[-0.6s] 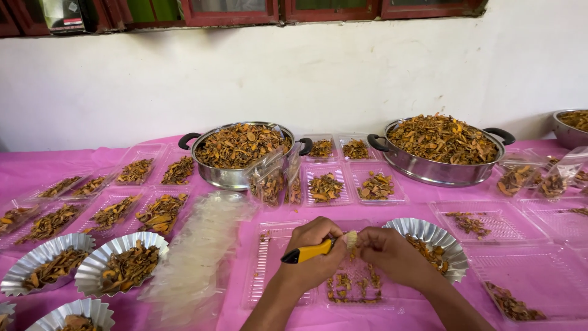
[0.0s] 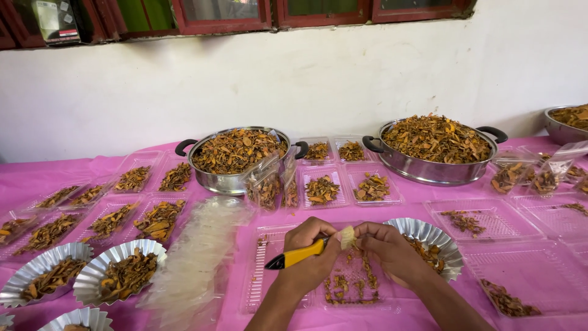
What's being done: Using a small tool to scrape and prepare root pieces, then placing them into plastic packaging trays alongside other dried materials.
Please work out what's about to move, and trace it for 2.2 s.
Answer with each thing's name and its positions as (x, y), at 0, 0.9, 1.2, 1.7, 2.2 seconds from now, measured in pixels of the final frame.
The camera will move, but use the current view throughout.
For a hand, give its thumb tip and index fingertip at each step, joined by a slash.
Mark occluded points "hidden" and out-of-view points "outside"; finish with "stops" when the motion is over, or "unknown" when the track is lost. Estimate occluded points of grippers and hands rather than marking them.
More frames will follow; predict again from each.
yellow and black utility knife: (298, 256) (312, 252) (310, 250) (325, 262) (308, 258)
left hand: (339, 237)/(337, 242) (340, 245)/(336, 251) (341, 245)/(337, 249) (349, 251)/(341, 261) (342, 238)/(334, 247)
right hand: (356, 240)/(347, 239) (360, 237)/(353, 230) (359, 238)/(352, 230) (389, 239)/(388, 242) (375, 256)/(352, 244)

